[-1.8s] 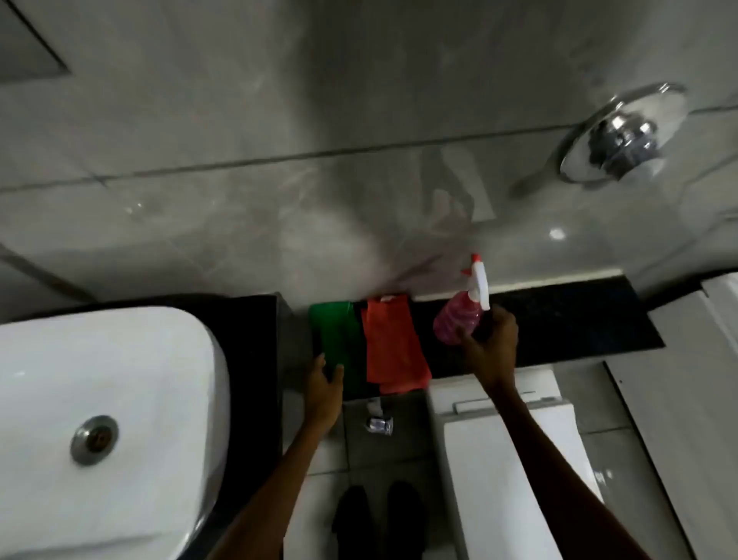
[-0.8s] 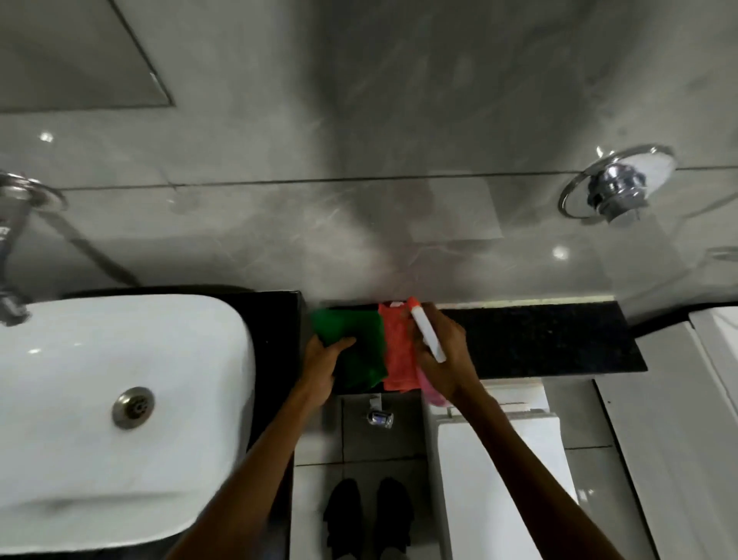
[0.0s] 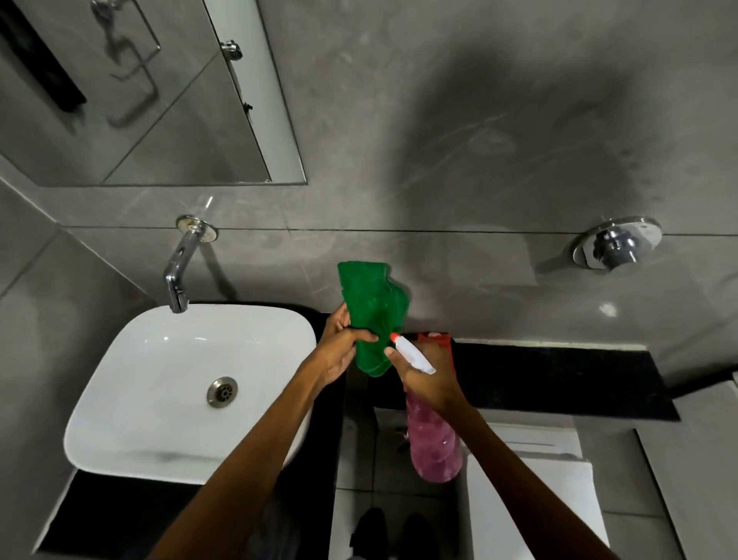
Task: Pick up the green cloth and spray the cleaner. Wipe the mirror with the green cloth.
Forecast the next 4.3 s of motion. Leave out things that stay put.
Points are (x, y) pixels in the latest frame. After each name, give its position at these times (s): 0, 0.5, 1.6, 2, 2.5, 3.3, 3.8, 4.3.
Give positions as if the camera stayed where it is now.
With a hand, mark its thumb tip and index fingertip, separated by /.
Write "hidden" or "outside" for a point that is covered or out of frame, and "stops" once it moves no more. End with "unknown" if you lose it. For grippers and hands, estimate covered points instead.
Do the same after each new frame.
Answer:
green cloth: (372, 313) (406, 339) (279, 270) outside outside outside outside outside
pink spray bottle: (430, 420) (478, 385) (499, 353) stops
left hand: (376, 344)/(373, 305) (407, 366)/(408, 329) (270, 270)/(279, 236) outside outside outside outside outside
right hand: (385, 345)/(392, 358) (473, 353)/(481, 344) (265, 230)/(263, 235) outside outside unknown

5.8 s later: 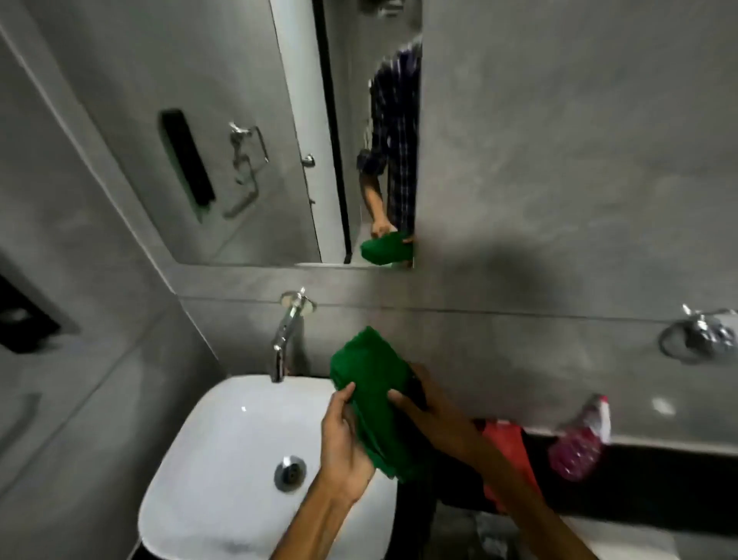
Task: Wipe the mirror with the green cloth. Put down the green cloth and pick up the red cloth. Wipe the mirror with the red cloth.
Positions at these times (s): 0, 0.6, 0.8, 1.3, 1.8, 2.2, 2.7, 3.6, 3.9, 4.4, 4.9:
green cloth: (378, 402) (465, 461) (467, 459) (457, 452) stops
red cloth: (507, 456) (507, 456) (507, 456) (502, 464) (502, 390) (430, 136) (374, 30) (226, 74) outside outside outside
left hand: (362, 390)/(381, 380) (458, 445)/(458, 448) (460, 440)/(441, 433) (488, 452)/(480, 448) (492, 388)/(482, 382) (415, 133)/(397, 101) (254, 54)/(239, 7) (128, 109)/(76, 51) (131, 108)/(74, 49) (135, 112)/(83, 52) (138, 110)/(89, 55)
right hand: (388, 394)/(390, 366) (482, 471)/(483, 453) (499, 470)/(487, 463) (518, 464)/(523, 456) (517, 400)/(525, 376) (457, 138)/(470, 106) (381, 34)/outside (224, 97)/(187, 15) outside outside outside

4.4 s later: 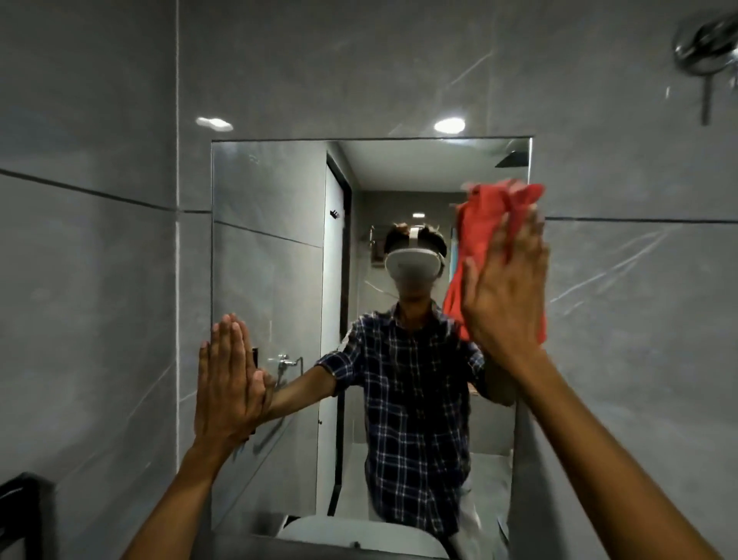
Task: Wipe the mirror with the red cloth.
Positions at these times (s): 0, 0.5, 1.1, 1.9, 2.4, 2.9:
red cloth: (494, 256) (375, 184) (330, 292) (279, 346) outside outside
left hand: (253, 372)/(235, 326) (255, 370)/(235, 327) (254, 372)/(237, 329) (256, 365)/(243, 333) outside outside
right hand: (475, 255)/(521, 215) (352, 175)/(394, 137) (310, 299)/(318, 250) (256, 362)/(249, 316) outside/(435, 514) outside

